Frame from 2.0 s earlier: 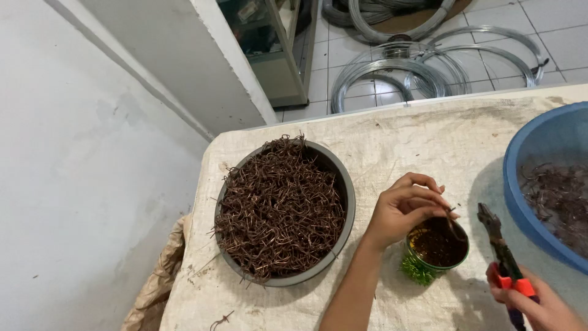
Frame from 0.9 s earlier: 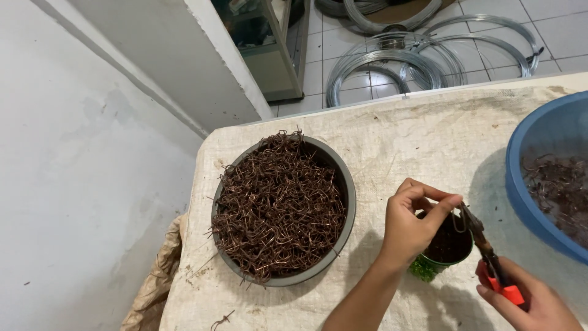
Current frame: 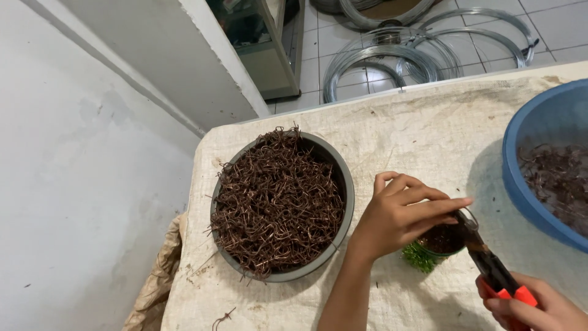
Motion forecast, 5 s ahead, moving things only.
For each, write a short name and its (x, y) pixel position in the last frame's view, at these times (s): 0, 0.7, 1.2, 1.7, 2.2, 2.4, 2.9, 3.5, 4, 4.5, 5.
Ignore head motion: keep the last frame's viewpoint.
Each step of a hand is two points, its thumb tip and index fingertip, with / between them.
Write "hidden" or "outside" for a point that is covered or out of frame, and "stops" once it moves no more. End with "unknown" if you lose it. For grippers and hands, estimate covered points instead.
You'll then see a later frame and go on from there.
red and black wire cutters: (492, 268) (497, 270) (495, 269) (494, 269) (493, 270) (493, 266) (496, 259) (495, 255) (500, 267) (499, 268) (490, 260)
bent brown wire piece: (467, 216) (461, 216) (468, 214) (470, 216) (473, 220) (474, 218) (461, 208) (465, 204) (477, 219) (479, 222) (464, 213)
left hand: (448, 217)/(462, 200) (451, 214)/(455, 207) (459, 213)/(462, 208) (459, 212)/(462, 209) (464, 215)/(467, 212) (466, 216)/(467, 213) (454, 202)/(455, 201) (459, 197)/(460, 195) (468, 212)/(471, 210) (474, 212)/(472, 214) (455, 210)/(461, 203)
right hand: (480, 295)/(476, 295) (493, 301)/(486, 298) (488, 299)/(482, 297) (482, 297)/(481, 298) (484, 291)/(480, 294) (486, 289)/(476, 290) (484, 282)/(483, 285) (483, 284)/(476, 275) (487, 303)/(481, 291) (478, 299)/(485, 293) (478, 286)/(482, 282)

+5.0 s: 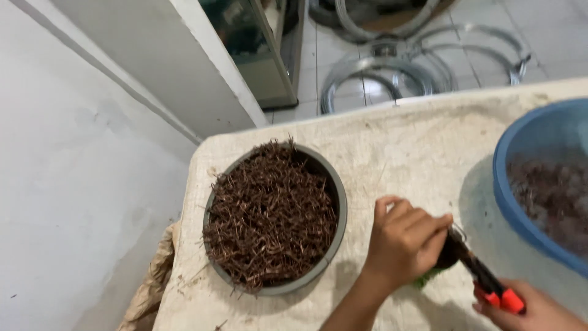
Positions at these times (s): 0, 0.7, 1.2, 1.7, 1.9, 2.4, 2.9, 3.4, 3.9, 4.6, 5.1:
red and black wire cutters: (483, 277) (477, 283) (481, 280) (484, 284) (477, 288) (467, 294) (472, 290) (482, 246) (460, 233) (470, 252) (473, 244)
bent brown wire piece: (457, 230) (451, 225) (446, 224) (459, 235) (460, 245) (452, 252) (440, 240) (471, 226) hidden hidden hidden
left hand: (446, 228)/(452, 222) (443, 220)/(447, 219) (439, 219)/(440, 217) (454, 225)/(457, 227) (456, 232)/(460, 232) (447, 244)/(460, 243) (434, 234)/(434, 233) (467, 220)/(469, 213) (528, 217)/outside (431, 249)/(456, 236) (444, 262)/(455, 246)
right hand: (472, 304)/(476, 299) (469, 311)/(472, 313) (474, 310)/(471, 313) (476, 309)/(482, 312) (463, 309)/(472, 315) (454, 304)/(470, 315) (461, 307)/(471, 309) (480, 270)/(483, 261) (461, 256)/(462, 241) (463, 272)/(480, 229) (479, 270)/(474, 235)

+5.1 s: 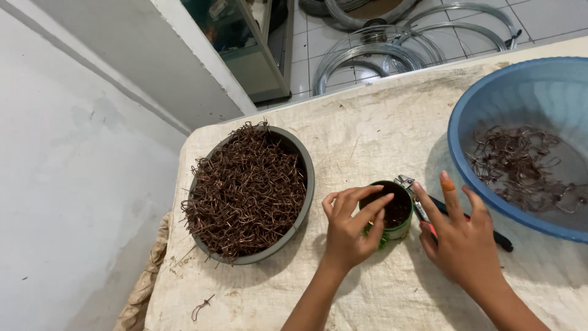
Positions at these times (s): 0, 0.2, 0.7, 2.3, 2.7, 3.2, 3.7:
red and black wire cutters: (434, 208) (434, 208) (434, 208) (434, 208) (434, 208) (455, 205) (473, 203)
left hand: (383, 212)/(391, 195) (398, 220)/(401, 192) (408, 222)/(415, 189) (298, 193)/(293, 174) (237, 188)/(228, 183) (228, 176)/(231, 177) (223, 164)/(225, 167)
right hand: (425, 223)/(415, 189) (423, 222)/(402, 188) (404, 216)/(385, 181) unknown

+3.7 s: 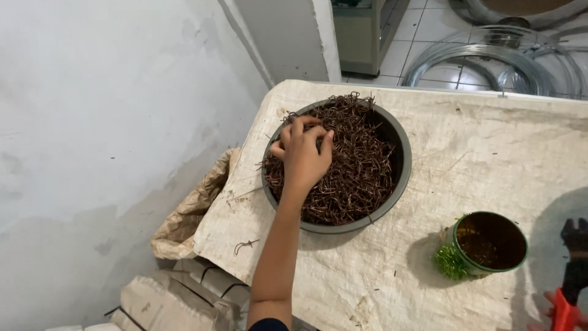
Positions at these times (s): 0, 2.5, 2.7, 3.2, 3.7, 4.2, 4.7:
red and black wire cutters: (575, 280) (555, 279) (552, 278) (551, 282) (555, 284) (555, 282) (548, 285)
left hand: (332, 134)/(330, 138) (335, 132)/(329, 136) (346, 139)/(338, 140) (342, 147)/(335, 145) (349, 139)/(348, 140) (363, 138)/(361, 137) (452, 182)/(448, 183)
right hand: (569, 297)/(556, 288) (587, 266)/(546, 274) (539, 291)/(508, 291) (541, 295)/(507, 295) (530, 297)/(508, 300) (537, 311)/(511, 301) outside/(585, 289)

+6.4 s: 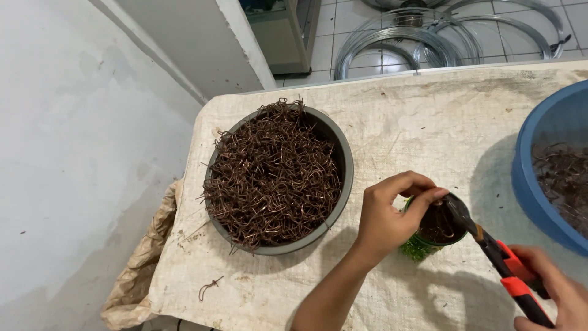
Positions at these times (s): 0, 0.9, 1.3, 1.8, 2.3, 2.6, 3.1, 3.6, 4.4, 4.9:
red and black wire cutters: (496, 255) (495, 251) (490, 251) (503, 250) (495, 245) (492, 243) (503, 247) (495, 246) (497, 251) (506, 260)
bent brown wire piece: (441, 213) (459, 204) (457, 202) (464, 205) (463, 197) (461, 198) (454, 202) (456, 198) (452, 209) (443, 208)
left hand: (443, 193)/(439, 192) (452, 209)/(447, 203) (446, 207)/(451, 205) (436, 210)/(454, 207) (426, 208)/(447, 202) (427, 206)/(445, 201) (428, 205)/(442, 216) (423, 217)/(434, 218) (426, 218)/(429, 228) (427, 211)/(425, 221)
right hand: (515, 319)/(508, 250) (501, 302)/(486, 259) (494, 302)/(479, 251) (519, 307)/(487, 256) (505, 305)/(481, 261) (473, 287)/(472, 246) (499, 293)/(484, 260) (473, 270)/(475, 253) (490, 270)/(493, 269) (508, 296)/(501, 272)

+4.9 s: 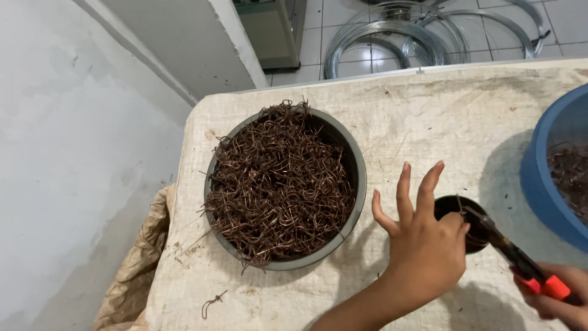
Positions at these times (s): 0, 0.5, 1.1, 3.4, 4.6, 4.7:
red and black wire cutters: (522, 263) (508, 240) (490, 212) stops
bent brown wire piece: (464, 216) (465, 213) (502, 226) hidden hidden hidden
left hand: (466, 228)/(462, 237) (465, 212)/(461, 220) (505, 226)/(497, 228) (328, 190)/(327, 186) (334, 182)/(319, 157) (330, 180)/(313, 158)

